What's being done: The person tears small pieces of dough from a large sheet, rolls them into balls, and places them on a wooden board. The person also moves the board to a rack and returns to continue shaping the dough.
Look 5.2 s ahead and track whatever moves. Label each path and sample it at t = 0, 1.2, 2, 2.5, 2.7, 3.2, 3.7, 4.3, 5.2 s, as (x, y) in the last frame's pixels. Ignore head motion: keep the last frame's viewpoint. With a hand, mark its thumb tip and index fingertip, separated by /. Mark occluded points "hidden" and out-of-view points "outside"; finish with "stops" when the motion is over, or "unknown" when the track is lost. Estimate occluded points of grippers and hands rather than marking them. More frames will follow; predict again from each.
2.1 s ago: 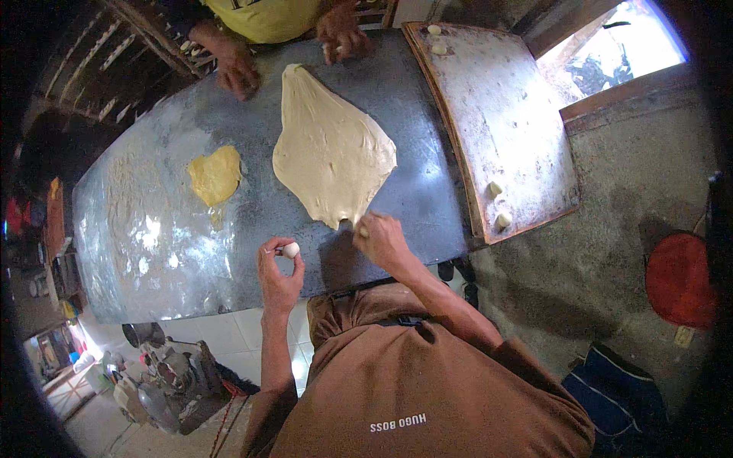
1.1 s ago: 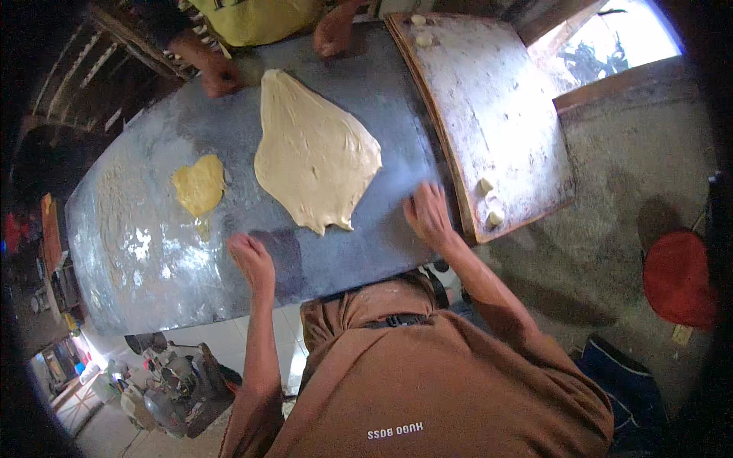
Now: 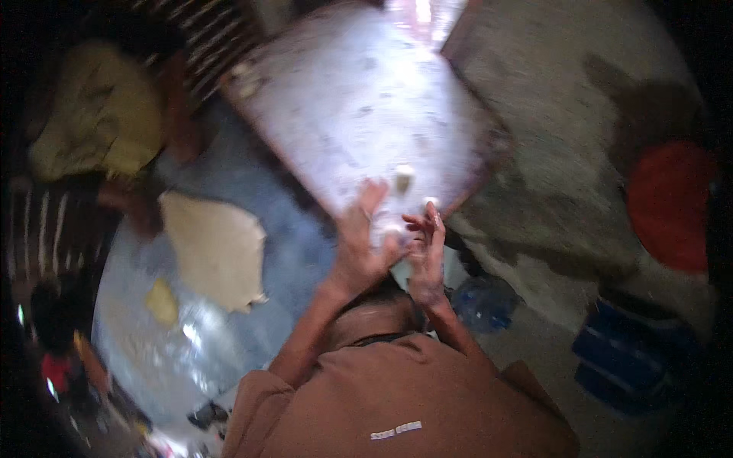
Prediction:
small dough ball: hidden hidden (235, 345) (232, 340) (231, 338) (227, 332) (403, 157) (444, 158) (444, 158)
small dough ball: hidden hidden (317, 282) hidden hidden hidden (415, 227) (464, 184) (464, 184)
left hand: (394, 242)/(382, 189) (263, 271)/(274, 274) (235, 336)/(226, 335) (240, 306)/(233, 310) (224, 313)/(219, 317) (230, 329)/(224, 327) (404, 171)/(402, 121) (268, 313)/(245, 312) (252, 292)/(258, 302)
right hand: (418, 241)/(431, 206) (290, 311)/(304, 309) (311, 272)/(312, 264) (281, 267)/(284, 259) (309, 261)/(309, 251) (298, 271)/(302, 264) (410, 237)/(425, 217) (383, 279)/(407, 242) (269, 364)/(277, 356)

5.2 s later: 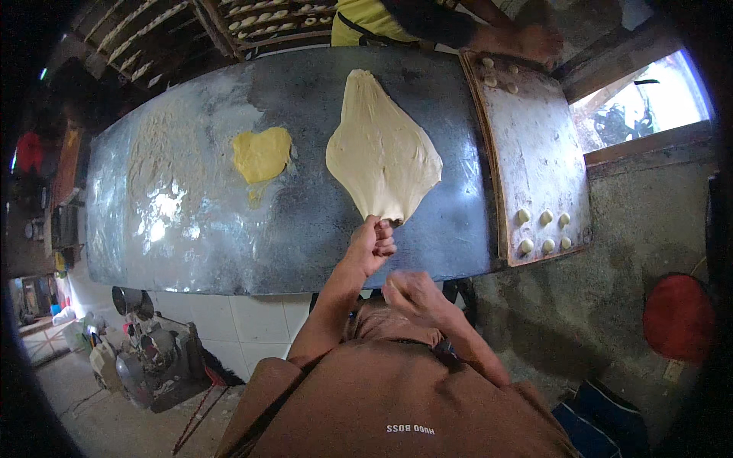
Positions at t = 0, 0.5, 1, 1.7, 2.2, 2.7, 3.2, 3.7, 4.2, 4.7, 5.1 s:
small dough ball: hidden hidden (321, 247) (317, 245) (313, 244) (587, 206) (579, 221) stops
small dough ball: hidden (398, 260) (433, 249) (443, 243) (451, 238) (563, 247) (579, 242) stops
left hand: (382, 216)/(384, 227) (367, 293)/(362, 293) (322, 234)/(316, 229) (318, 239)/(312, 237) (319, 246)/(321, 237) (578, 210)/(598, 191) (478, 250)/(478, 234) (404, 242)/(396, 229) (398, 224)/(402, 237) (365, 287)/(361, 266) (341, 229)/(336, 229)
right hand: (383, 288)/(390, 285) (395, 258)/(397, 254) (422, 254)/(432, 246) (445, 235)/(448, 227) (445, 238)/(451, 235) (561, 247)/(574, 243) (522, 265)/(547, 253) (400, 225)/(392, 244) (406, 290)/(406, 287) (389, 270)/(392, 263) (415, 249)/(416, 245)

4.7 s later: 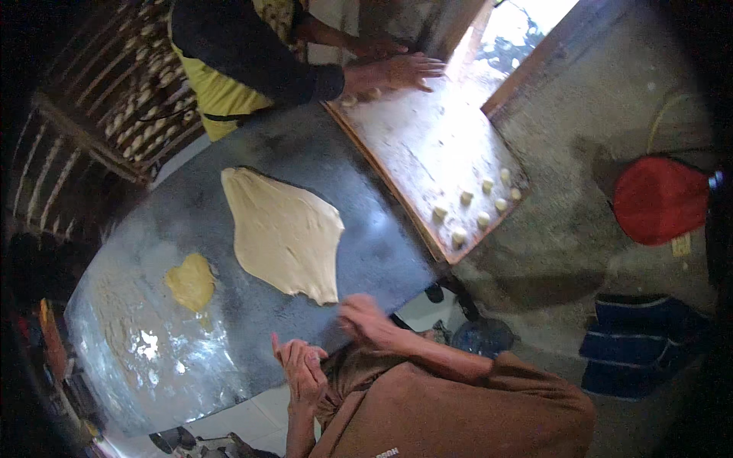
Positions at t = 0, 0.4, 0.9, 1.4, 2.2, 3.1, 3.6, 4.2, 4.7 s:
small dough ball: hidden hidden hidden hidden (286, 310) (512, 160) stops
small dough ball: hidden hidden hidden hidden hidden hidden hidden (344, 336) (380, 289)
left hand: (325, 358)/(311, 343) (286, 313)/(282, 315) (274, 302)/(271, 307) (290, 312)/(284, 316) (295, 315)/(294, 301) (460, 273)/(455, 246) (338, 299)/(327, 295) (333, 293)/(341, 297) (295, 349)/(282, 338)
right hand: (342, 328)/(342, 320) (359, 293)/(359, 289) (371, 261)/(371, 245) (370, 271)/(373, 257) (376, 278)/(380, 269) (490, 194)/(449, 188) (338, 287)/(334, 298) (354, 345)/(341, 338) (374, 299)/(367, 289)

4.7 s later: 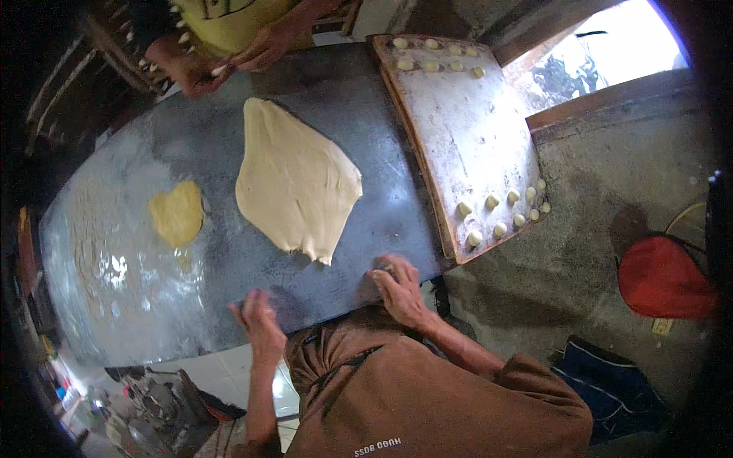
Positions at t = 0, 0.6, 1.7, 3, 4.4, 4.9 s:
small dough ball: hidden hidden (250, 292) (444, 144) stops
small dough ball: (387, 270) hidden hidden (451, 177) stops
left hand: (277, 308)/(266, 294) (270, 254)/(261, 258) (254, 294)/(252, 282) (353, 284)/(345, 276) (257, 287)/(239, 272) (263, 249)/(253, 252)
right hand: (375, 278)/(371, 266) (348, 245)/(358, 234) (394, 249)/(399, 243) (331, 248)/(330, 260) (380, 257)/(382, 242) (352, 241)/(358, 235)

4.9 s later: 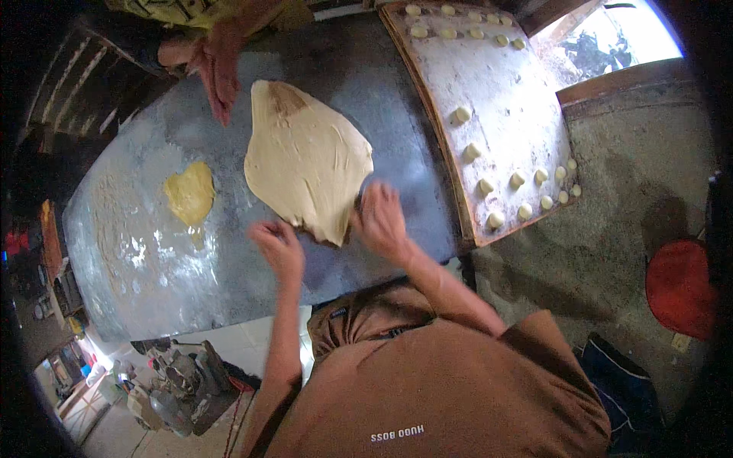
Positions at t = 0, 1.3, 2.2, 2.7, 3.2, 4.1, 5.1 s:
small dough ball: hidden (485, 180) (505, 147) stops
left hand: (275, 227)/(264, 231) (475, 128)/(493, 95) (327, 236)/(319, 223) (337, 216)/(353, 224) (378, 322)/(371, 317) (297, 231)/(283, 232) (294, 225)/(284, 213)
right hand: (364, 219)/(372, 213) (491, 186)/(518, 164) (367, 236)/(362, 247) (348, 268)/(349, 257) (286, 278)/(279, 273) (366, 217)/(374, 209) (352, 222)/(354, 214)

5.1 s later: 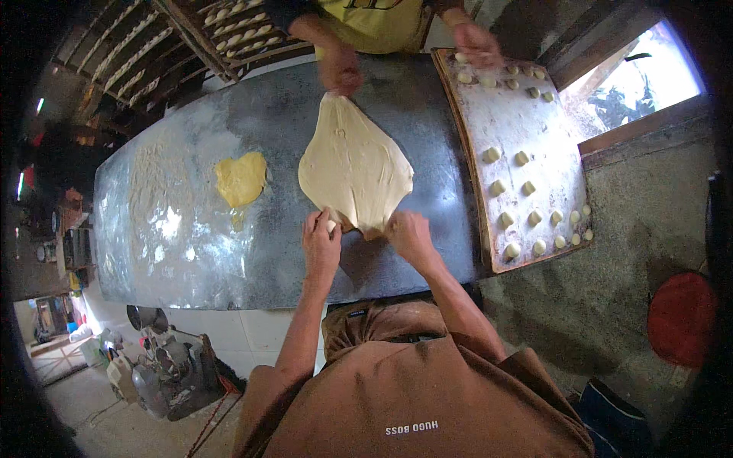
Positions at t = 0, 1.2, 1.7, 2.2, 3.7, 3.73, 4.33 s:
small dough ball: (331, 226) (309, 256) hidden hidden (549, 166) stops
small dough ball: hidden (436, 256) hidden hidden (553, 195) stops
left hand: (335, 226)/(329, 213) (306, 242)/(298, 243) (314, 232)/(307, 234) (292, 249)/(284, 247) (396, 294)/(394, 288) (395, 293)/(393, 288) (375, 240)/(391, 248)
right hand: (388, 233)/(391, 227) (420, 243)/(429, 233) (409, 224)/(418, 212) (427, 239)/(435, 234) (406, 258)/(409, 250) (399, 254)/(402, 245) (400, 253)/(401, 241)

